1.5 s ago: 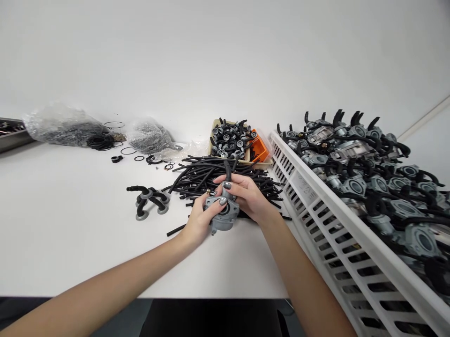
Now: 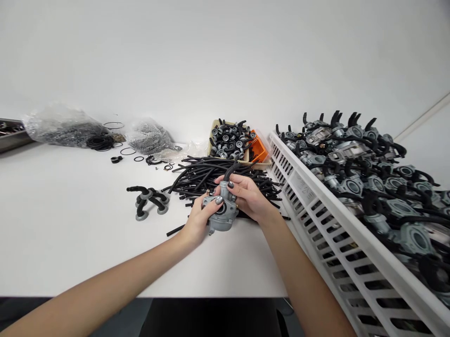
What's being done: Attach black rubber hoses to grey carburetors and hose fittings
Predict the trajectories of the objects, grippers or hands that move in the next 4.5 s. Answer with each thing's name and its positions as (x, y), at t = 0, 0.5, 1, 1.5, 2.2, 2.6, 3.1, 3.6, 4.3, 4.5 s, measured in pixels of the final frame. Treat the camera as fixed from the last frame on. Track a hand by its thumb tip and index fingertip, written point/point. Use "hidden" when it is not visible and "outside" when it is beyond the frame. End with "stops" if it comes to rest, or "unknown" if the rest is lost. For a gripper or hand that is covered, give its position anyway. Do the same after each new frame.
right hand: (227, 184)/(216, 181) (227, 184)/(216, 183) (230, 182)/(224, 182) (227, 185)/(227, 182) (225, 184)/(218, 183) (228, 183)/(218, 184) (230, 184)/(226, 184) (227, 185)/(218, 183) stops

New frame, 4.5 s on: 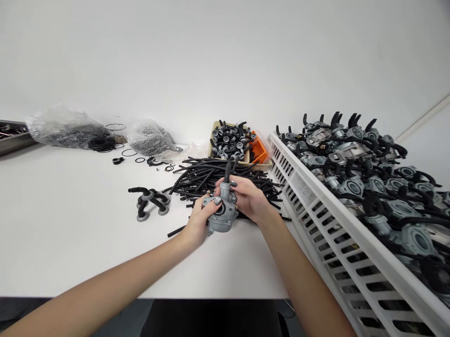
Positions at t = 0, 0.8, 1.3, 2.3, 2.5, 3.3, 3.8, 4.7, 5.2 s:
right hand: (229, 184)/(218, 184) (227, 186)/(227, 184) (226, 188)/(216, 179) (231, 187)/(230, 184) (230, 186)/(230, 184) (226, 191)/(214, 180) (228, 187)/(220, 187) stops

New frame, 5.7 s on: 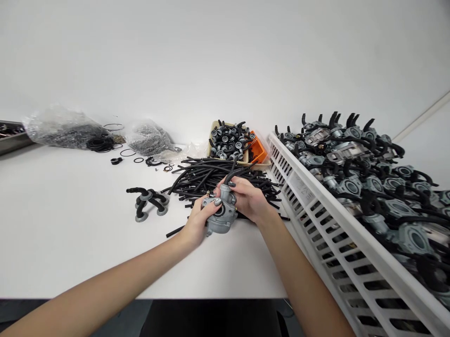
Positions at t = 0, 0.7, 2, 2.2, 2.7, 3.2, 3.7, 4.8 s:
left hand: (221, 200)/(224, 199) (222, 200)/(223, 203) (221, 201)/(221, 202) (223, 202)/(222, 202) (220, 201)/(220, 201) (220, 201)/(219, 199) (221, 201)/(222, 203) (209, 189)/(233, 193)
right hand: (229, 185)/(224, 186) (224, 189)/(214, 181) (224, 189)/(217, 185) (222, 190)/(217, 186) (230, 188)/(229, 187) (227, 189)/(220, 189) (225, 190)/(227, 185) (236, 172)/(227, 167)

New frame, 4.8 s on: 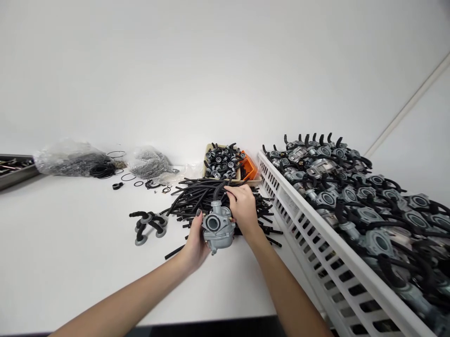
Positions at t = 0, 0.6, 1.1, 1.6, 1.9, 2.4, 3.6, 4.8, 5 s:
grey carburetor: (218, 228) (216, 222) (208, 216) (202, 209) (200, 206) (201, 209) (196, 209) (203, 213) (203, 215)
grey cap with black rubber elbow: (216, 198) (209, 193) (200, 188) (190, 182) (187, 182) (188, 184) (182, 186) (194, 185) (197, 185)
long black rubber hose: (226, 189) (256, 171) (294, 159) (281, 198) (281, 199) (287, 230) (264, 257) (213, 231) (212, 230)
left hand: (204, 210)/(227, 211) (206, 215)/(215, 206) (200, 205)/(206, 202) (195, 198)/(201, 198) (189, 193)/(199, 193) (189, 196)/(199, 198) (190, 197)/(195, 199) (192, 200)/(204, 201) (184, 195)/(208, 200)
right hand: (230, 191)/(221, 187) (249, 181)/(252, 177) (241, 181)/(244, 173) (229, 190)/(228, 187) (224, 191)/(228, 202) (215, 204)/(222, 219) (206, 212)/(212, 226) (210, 212)/(216, 190) (210, 216)/(210, 190)

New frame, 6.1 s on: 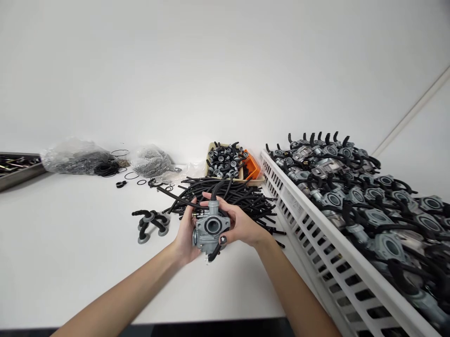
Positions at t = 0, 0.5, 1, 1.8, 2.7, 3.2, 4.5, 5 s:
grey carburetor: (210, 231) (209, 213) (195, 200) (194, 202) (200, 204) (201, 207) (207, 217) (209, 218)
grey cap with black rubber elbow: (214, 198) (205, 184) (196, 181) (192, 181) (199, 184) (200, 182) (207, 187) (209, 188)
long black rubber hose: (190, 204) (191, 221) (209, 209) (208, 206) (207, 209) (208, 210) (212, 225) (215, 228)
left hand: (200, 202)/(224, 213) (201, 200)/(205, 201) (199, 198)/(187, 188) (194, 197)/(186, 190) (199, 199)/(187, 189) (198, 198)/(190, 190) (197, 198)/(205, 194) (200, 199)/(205, 196)
right hand: (215, 247)/(200, 204) (217, 211)/(215, 188) (213, 210)/(213, 209) (220, 207)/(211, 209) (210, 212)/(211, 185) (210, 207)/(212, 188) (264, 203)/(261, 203) (256, 215)/(258, 208)

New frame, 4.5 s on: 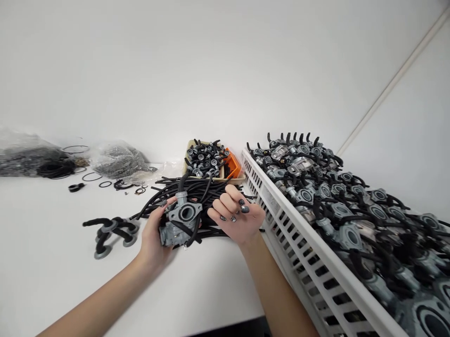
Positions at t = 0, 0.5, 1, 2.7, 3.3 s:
grey carburetor: (181, 222) (183, 222) (184, 224) hidden (192, 239)
grey cap with black rubber elbow: (181, 188) (184, 189) (186, 190) hidden (203, 204)
long black rubber hose: (187, 230) (190, 233) (191, 235) hidden (191, 256)
right hand: (240, 204)/(239, 203) (231, 217)/(235, 209) (232, 223)/(235, 212) (230, 202)/(235, 212) (204, 196)/(203, 186)

